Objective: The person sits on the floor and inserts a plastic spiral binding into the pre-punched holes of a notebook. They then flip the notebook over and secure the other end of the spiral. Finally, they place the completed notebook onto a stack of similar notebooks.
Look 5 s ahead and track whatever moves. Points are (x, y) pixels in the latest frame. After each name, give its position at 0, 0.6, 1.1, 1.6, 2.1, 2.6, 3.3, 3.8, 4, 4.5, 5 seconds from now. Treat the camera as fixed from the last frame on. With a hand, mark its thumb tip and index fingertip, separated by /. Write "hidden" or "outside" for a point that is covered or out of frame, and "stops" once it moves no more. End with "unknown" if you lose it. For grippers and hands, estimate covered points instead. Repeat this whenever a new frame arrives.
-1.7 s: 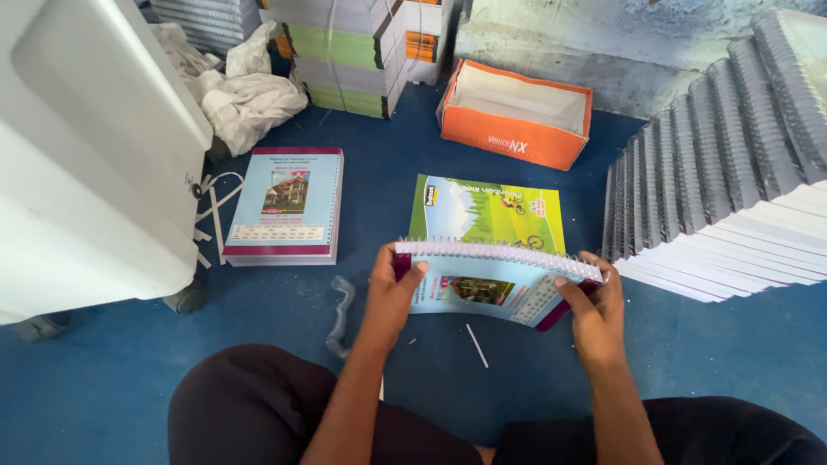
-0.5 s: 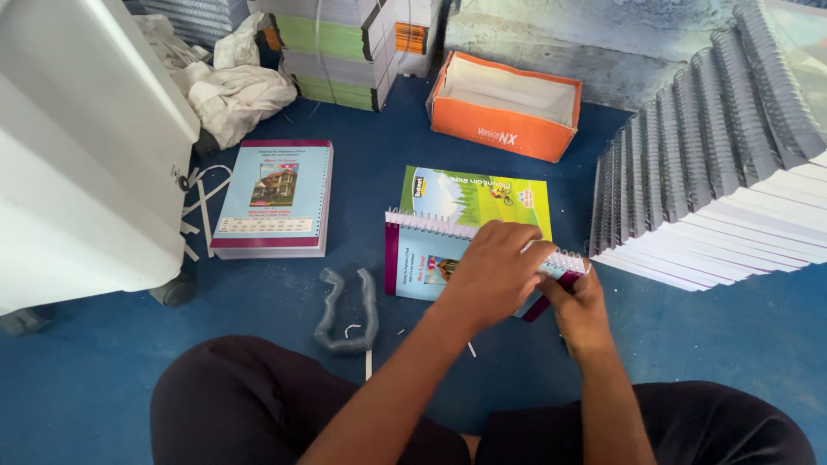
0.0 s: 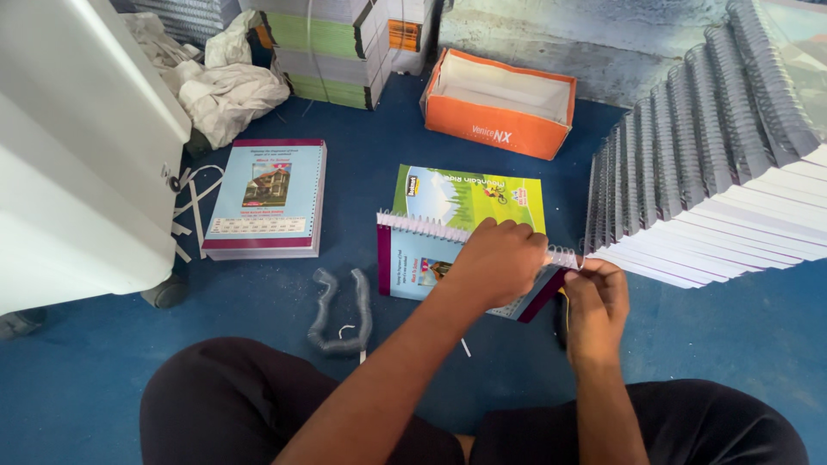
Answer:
left hand: (532, 262)/(531, 255) (561, 260)/(553, 250) (566, 265)/(565, 253) (566, 260)/(566, 251) (562, 269)/(570, 262) (567, 267)/(575, 255) (561, 266)/(579, 237) (565, 269)/(561, 257) (565, 265)/(560, 258) (558, 271)/(562, 246) (371, 254)/(345, 200)
right hand: (573, 275)/(583, 260) (581, 267)/(575, 255) (576, 268)/(572, 256) (577, 268)/(571, 255) (579, 265)/(573, 251) (589, 259)/(579, 253) (591, 260)/(579, 252) (587, 261)/(580, 259) (586, 262)/(580, 263) (568, 279)/(565, 243) (542, 270)/(557, 246)

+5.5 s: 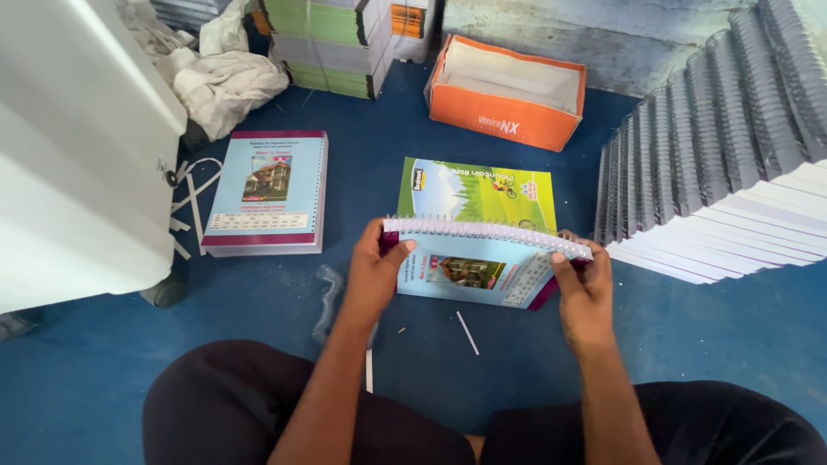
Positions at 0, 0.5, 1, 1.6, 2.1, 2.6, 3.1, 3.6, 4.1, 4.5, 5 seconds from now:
spiral-bound notebook with blue and purple covers: (483, 264) (485, 261) (484, 262) (488, 265) (489, 267) (496, 260) (489, 215) (497, 218) (532, 242) (519, 253) (489, 275)
left hand: (413, 241)/(406, 227) (415, 256)/(398, 223) (419, 255)/(408, 231) (389, 246)/(378, 198) (493, 267)/(495, 242) (495, 237)/(494, 222) (495, 176)/(481, 160) (507, 165)/(481, 159) (516, 183)/(552, 153) (502, 221)/(526, 212) (479, 268)/(492, 242)
right hand: (557, 256)/(569, 240) (547, 265)/(575, 234) (541, 261)/(587, 207) (502, 270)/(502, 240) (509, 283)/(511, 239) (691, 193)/(717, 188) (549, 217)/(505, 240) (537, 219)/(489, 229) (516, 243)/(480, 252) (517, 247)/(462, 272) (607, 216)/(535, 247)

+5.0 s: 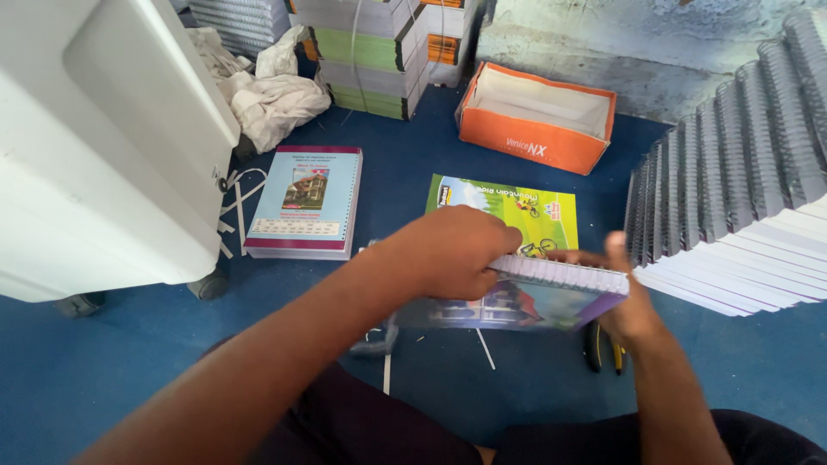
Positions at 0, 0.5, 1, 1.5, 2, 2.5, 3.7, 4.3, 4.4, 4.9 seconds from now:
spiral-bound notebook with blue and purple covers: (498, 287) (489, 276) (491, 281) (485, 277) stops
left hand: (488, 280)/(501, 256) (491, 265)/(500, 250) (525, 288)/(522, 259) (585, 270)/(585, 253) (586, 269)/(581, 262) (592, 271)/(583, 261) (575, 278)/(583, 267) (571, 277)/(583, 265) (575, 275)/(588, 261) (582, 271)/(579, 255)
right hand: (618, 238)/(548, 266) (657, 256)/(573, 256) (568, 285)/(565, 267) (589, 283)/(591, 258) (600, 270)/(590, 265) (600, 268)/(593, 271) (602, 259)/(595, 259) stops

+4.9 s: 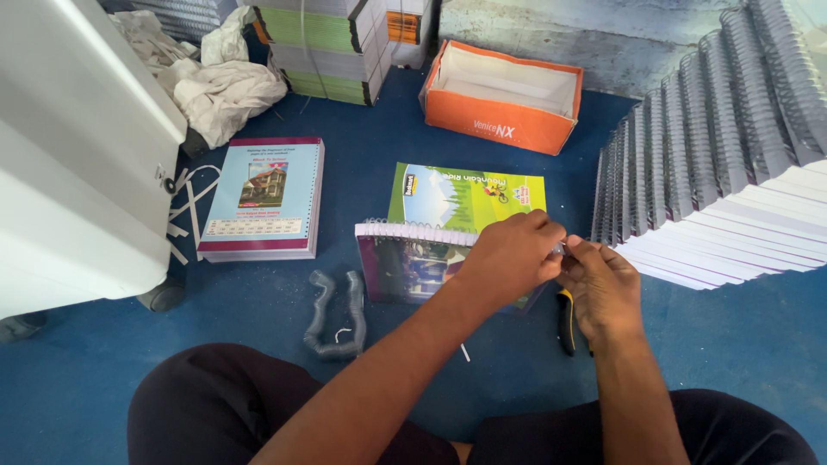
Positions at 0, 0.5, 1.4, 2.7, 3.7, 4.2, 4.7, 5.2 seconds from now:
spiral-bound notebook with blue and purple covers: (456, 266) (458, 267) (459, 264) (461, 263) (493, 250) (680, 205) outside outside
left hand: (557, 259)/(553, 243) (557, 259)/(552, 241) (378, 258)/(358, 209) (394, 255)/(391, 236) (347, 228)/(298, 203) (543, 238)/(548, 205) outside/(825, 61) outside
right hand: (574, 240)/(574, 244) (571, 242)/(566, 239) (528, 267)/(536, 242) (481, 258)/(499, 196) (498, 231)/(497, 199) (748, 170)/(728, 150) outside outside

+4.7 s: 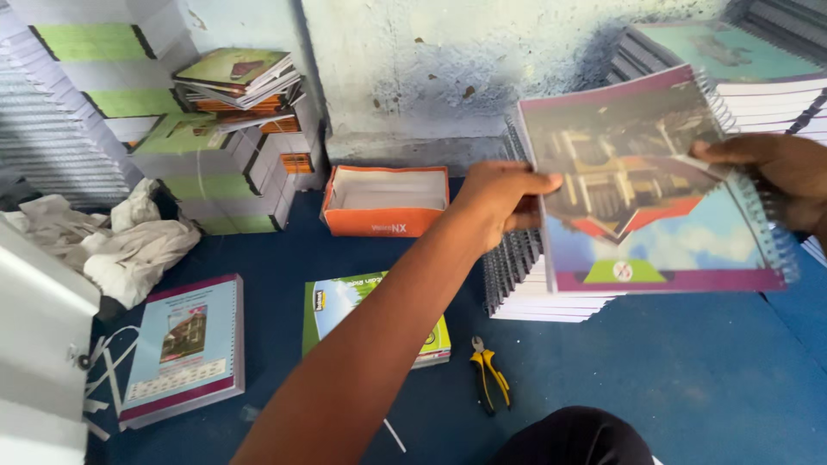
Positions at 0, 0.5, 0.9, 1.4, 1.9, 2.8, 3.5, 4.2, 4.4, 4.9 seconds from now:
spiral-bound notebook with blue and purple covers: (649, 183) (643, 160) (633, 166) (627, 163) (626, 164) (541, 187) hidden hidden hidden hidden
left hand: (557, 180)/(558, 177) (582, 150)/(571, 147) (578, 155)/(558, 159) (564, 162)/(561, 167) (593, 204)/(579, 188) (353, 322)/(373, 295) (243, 373)/(251, 362) (240, 368)/(205, 364) (241, 375)/(208, 364) (227, 370)/(209, 361)
right hand: (703, 151)/(691, 170) (696, 134)/(695, 132) (677, 153)/(694, 142) (665, 151)/(693, 137) (666, 151)/(694, 135) (392, 312)/(386, 284) (365, 346)/(368, 332) stops

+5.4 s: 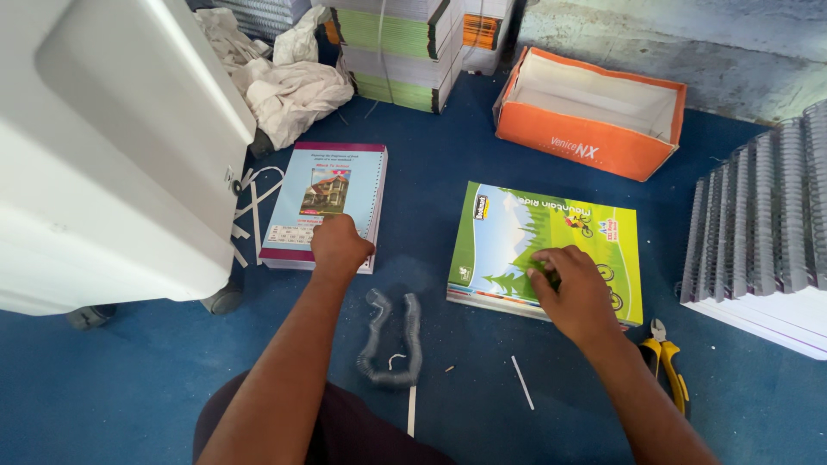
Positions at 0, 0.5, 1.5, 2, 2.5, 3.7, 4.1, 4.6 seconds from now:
left hand: (366, 251)/(350, 240) (371, 253)/(354, 237) (372, 264)/(361, 229) (354, 272)/(366, 251) (353, 255)/(371, 247) (349, 235)/(347, 193) (378, 236)/(369, 201) (366, 223)/(369, 199)
right hand: (532, 274)/(536, 260) (532, 273)/(536, 259) (531, 271)/(536, 258) (534, 273)/(536, 260) (535, 273)/(538, 259) (386, 204)/(392, 219) (387, 204)/(377, 215) (391, 203)/(389, 206)

